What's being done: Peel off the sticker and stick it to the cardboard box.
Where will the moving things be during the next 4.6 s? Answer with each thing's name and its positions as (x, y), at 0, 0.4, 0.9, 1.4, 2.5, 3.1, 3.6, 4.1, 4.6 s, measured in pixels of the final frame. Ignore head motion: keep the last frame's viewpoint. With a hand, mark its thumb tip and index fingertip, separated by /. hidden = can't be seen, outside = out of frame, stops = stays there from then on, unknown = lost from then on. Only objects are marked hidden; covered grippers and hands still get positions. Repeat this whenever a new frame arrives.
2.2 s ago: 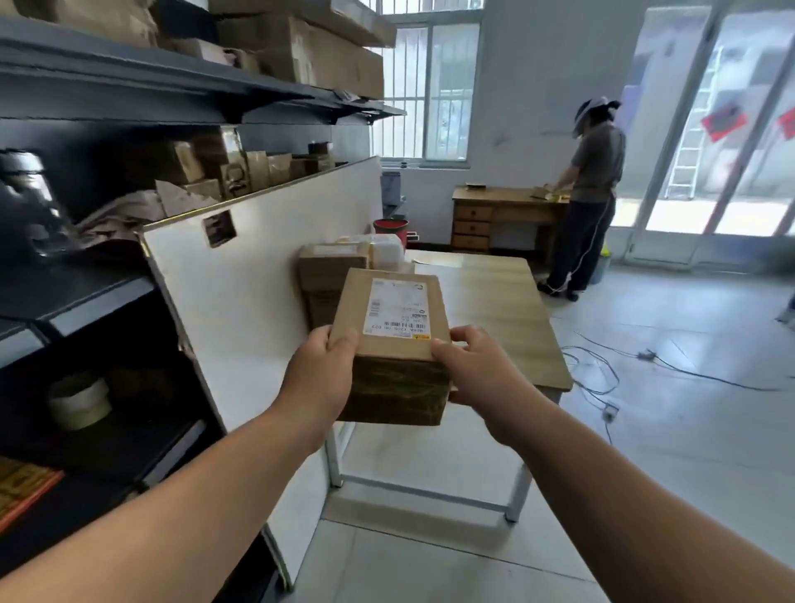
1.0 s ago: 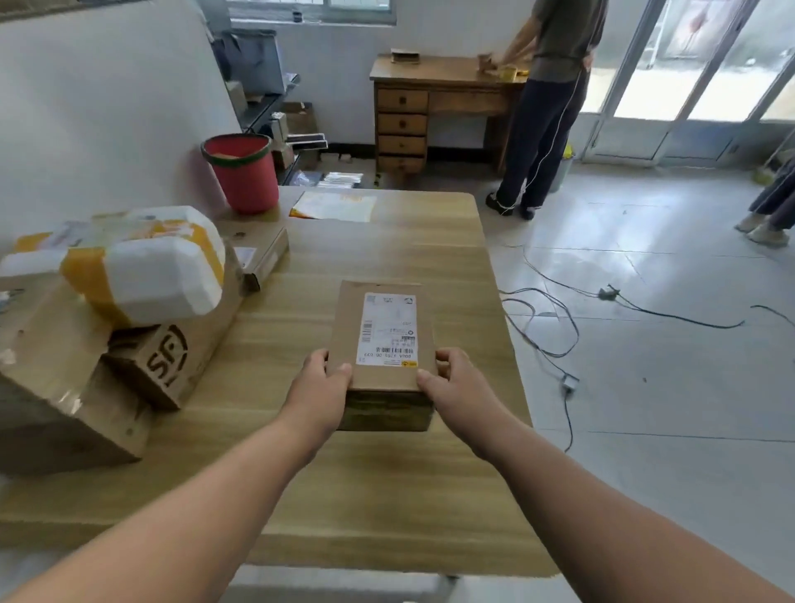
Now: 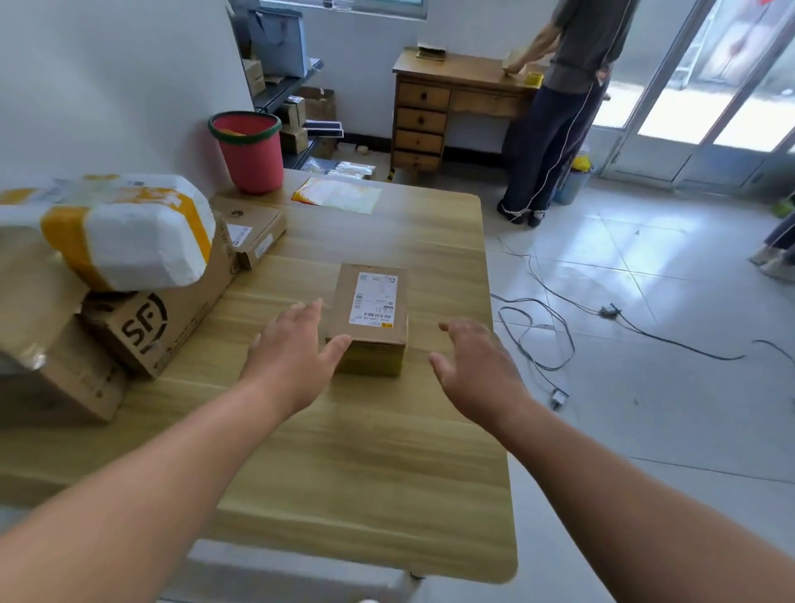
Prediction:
taped cardboard box with white label: (370, 316) (370, 316) (370, 316) (370, 316) (372, 314) (341, 267) (336, 272) (325, 280) (325, 280)
left hand: (345, 329)/(316, 291) (436, 355)/(393, 292) (599, 280)/(548, 240) (477, 251)/(431, 230) (399, 306)/(409, 357) (368, 259)/(340, 262) (344, 264)/(310, 270) (353, 189)/(316, 184) (358, 163)/(330, 154)
right hand: (430, 349)/(440, 318) (542, 369)/(543, 326) (675, 278)/(656, 244) (527, 238)/(505, 212) (356, 270)/(324, 275) (365, 237)/(352, 235) (364, 240)/(354, 235) (364, 197)/(353, 192) (366, 170)/(359, 166)

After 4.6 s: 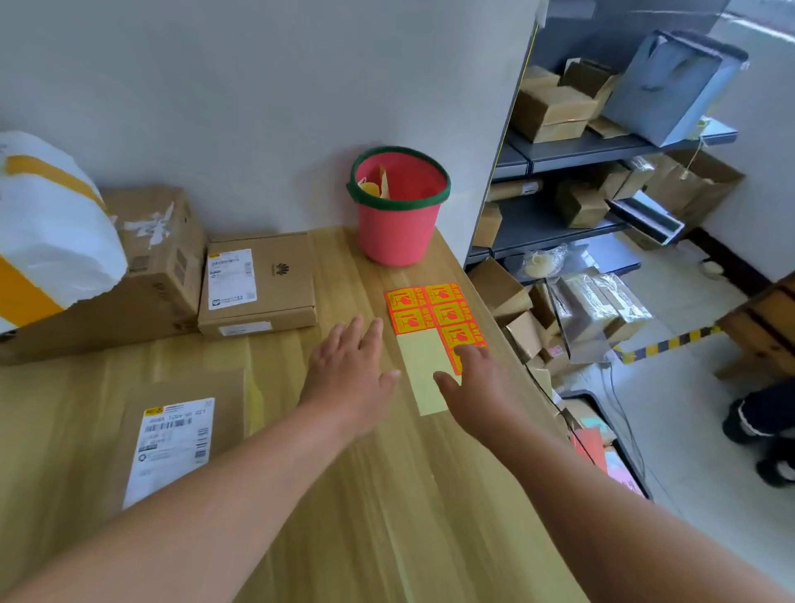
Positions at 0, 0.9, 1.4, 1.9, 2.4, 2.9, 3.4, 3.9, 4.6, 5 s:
yellow sheet of fragile stickers: (437, 342) (486, 378) (472, 370) (384, 435) (373, 496) (389, 495) (391, 462) (389, 412) (364, 449) (364, 449)
red and yellow fragile sticker: (411, 320) (411, 320) (435, 344) (396, 352) (372, 378) (384, 378) (413, 357) (461, 318) (315, 381) (221, 394)
red and yellow fragile sticker: (475, 385) (508, 402) (505, 413) (413, 464) (396, 529) (412, 523) (425, 494) (426, 443) (393, 474) (393, 474)
left hand: (397, 358)/(375, 306) (488, 435)/(486, 395) (441, 369)/(420, 358) (398, 371)/(409, 375) (363, 388)/(374, 384) (383, 382)/(391, 380) (377, 383)/(393, 372) (340, 402)/(347, 388) (293, 385)/(288, 392) (176, 405)/(172, 422)
right hand: (438, 368)/(457, 346) (513, 360)/(518, 364) (520, 362)/(525, 366) (406, 369)/(404, 350) (372, 375)/(364, 381) (386, 377)/(384, 382) (431, 346)/(428, 358) (484, 310)/(472, 314) (342, 402)/(328, 393) (256, 394)/(256, 403)

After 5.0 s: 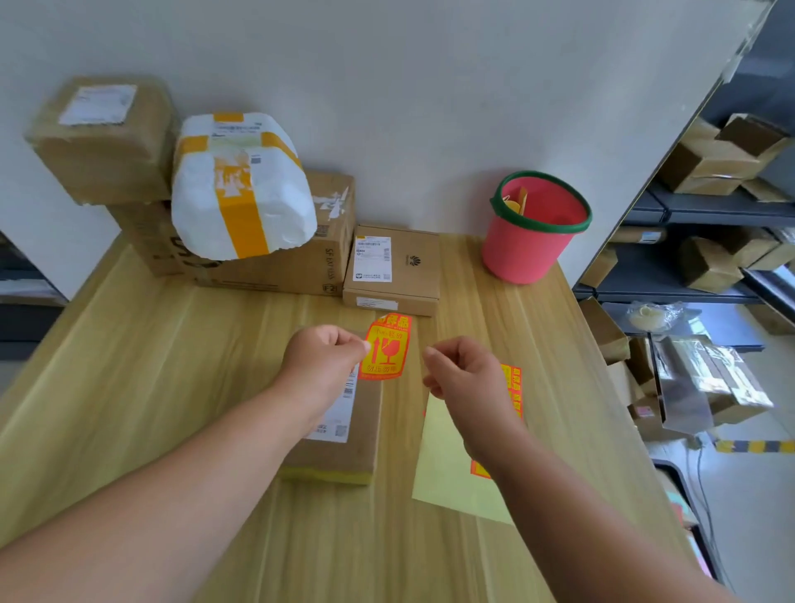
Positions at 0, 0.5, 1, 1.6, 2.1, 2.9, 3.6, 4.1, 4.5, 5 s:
red and yellow fragile sticker: (385, 347) (318, 375) (302, 420) (300, 430) stops
left hand: (366, 343)/(364, 354) (292, 370)/(289, 380) (277, 417)/(271, 426) (274, 428)/(271, 436) (272, 427)/(272, 436) (281, 446)/(285, 417) (281, 450)/(280, 403) (271, 445)/(273, 391) (306, 447)/(288, 400) (289, 404)/(294, 419)
right hand: (427, 352)/(426, 359) (336, 385)/(331, 381) (316, 424)/(310, 421) (313, 430)/(308, 427) (311, 428)/(307, 422) (300, 436)/(315, 407) (295, 474)/(302, 429) (303, 489)/(304, 439) (304, 451)/(392, 400) (313, 412)/(392, 382)

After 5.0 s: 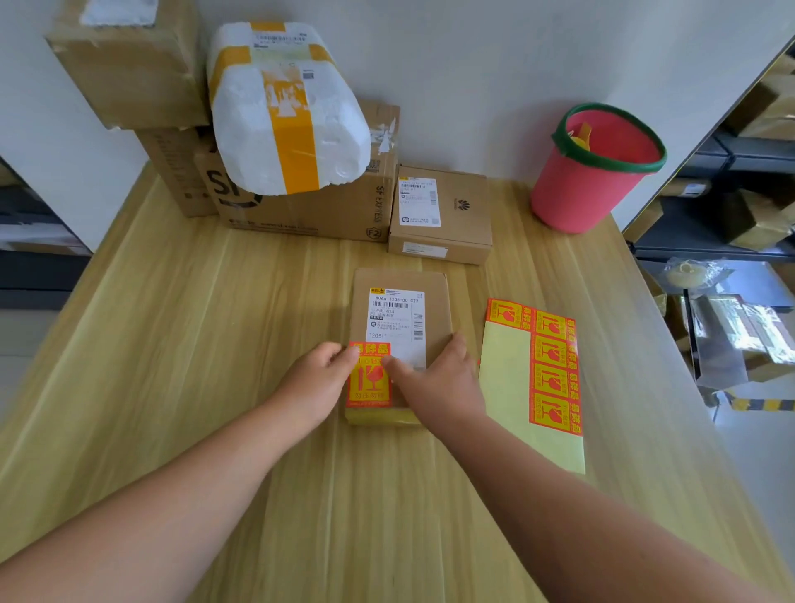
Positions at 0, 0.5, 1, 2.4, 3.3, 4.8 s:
taped cardboard box with white label: (397, 344) (397, 344) (499, 321) (631, 275) stops
flat Huawei cardboard box: (441, 214) (441, 214) (441, 214) (441, 214) (470, 268) (360, 389)
red and yellow fragile sticker: (369, 374) (369, 374) (468, 350) (632, 284) stops
left hand: (359, 347)/(358, 364) (359, 326)/(348, 348) (478, 362)/(483, 316) (478, 233)/(442, 214) (436, 300)/(416, 299) (506, 458)/(510, 407)
right hand: (382, 356)/(457, 329) (384, 334)/(448, 322) (517, 357)/(527, 348) (524, 236)/(532, 218) (535, 293)/(533, 297) (575, 429)/(579, 418)

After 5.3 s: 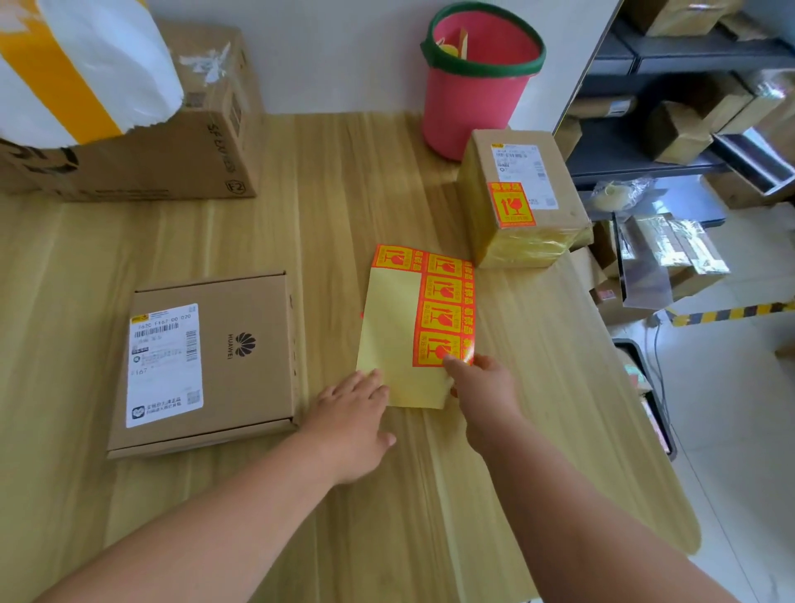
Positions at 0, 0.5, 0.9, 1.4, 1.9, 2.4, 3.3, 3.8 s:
yellow sheet of fragile stickers: (416, 326) (395, 329) (385, 339) (387, 338) (383, 340) (393, 331) (412, 328) (412, 328)
red and yellow fragile sticker: (441, 349) (414, 344) (395, 361) (392, 368) (392, 361) (423, 355) (420, 311) (228, 327)
left hand: (396, 424)/(390, 372) (380, 351)/(377, 362) (365, 359)/(358, 347) (366, 377)/(366, 348) (364, 382)/(364, 356) (351, 369)/(351, 351) (355, 340)/(298, 300) (212, 337)/(197, 343)
right hand: (445, 355)/(454, 355) (410, 360)/(416, 359) (387, 358)/(398, 337) (372, 368)/(375, 355) (387, 366)/(376, 369) (444, 348)/(432, 350) (435, 308)/(424, 312) (246, 360)/(238, 355)

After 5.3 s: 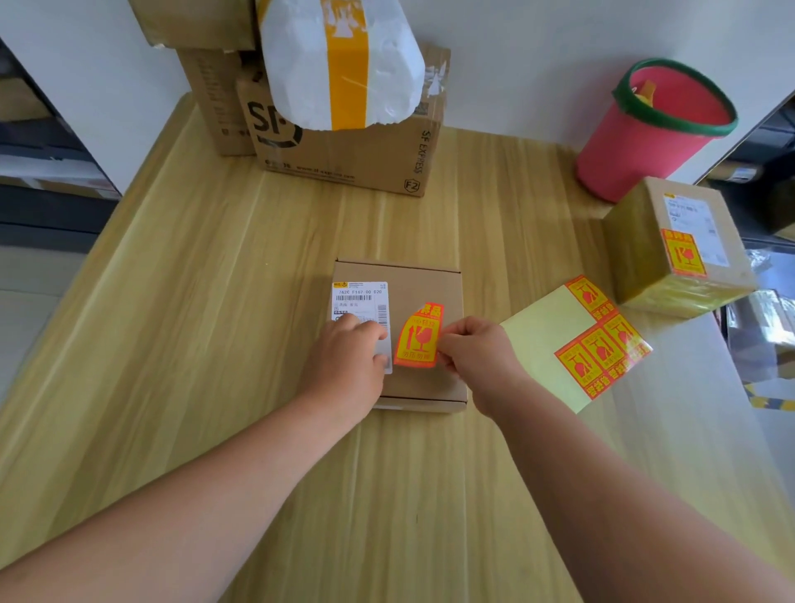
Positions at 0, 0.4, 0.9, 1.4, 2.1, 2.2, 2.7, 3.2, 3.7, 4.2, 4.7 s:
flat Huawei cardboard box: (394, 333) (394, 333) (394, 333) (394, 333) (394, 333) (394, 333) (394, 333) (394, 333) (394, 333) (425, 325) (538, 210)
red and yellow fragile sticker: (420, 336) (417, 336) (415, 338) (414, 338) (414, 335) (414, 335) (414, 335) (414, 335) (414, 335) (445, 327) (565, 211)
left hand: (380, 349)/(382, 326) (375, 351)/(376, 324) (377, 353)/(379, 325) (378, 352)/(380, 325) (390, 363)/(394, 334) (389, 368)/(394, 331) (406, 345)/(405, 299) (403, 388)/(409, 340) (388, 388)/(370, 315) (388, 388)/(363, 357) (503, 260)/(481, 230)
right hand: (446, 350)/(439, 345) (444, 346)/(434, 341) (442, 342)/(430, 338) (439, 339)/(435, 339) (421, 353)/(419, 335) (420, 351)/(419, 332) (417, 366)/(413, 332) (420, 388)/(410, 347) (416, 401)/(443, 342) (447, 393)/(480, 366) (560, 274)/(590, 256)

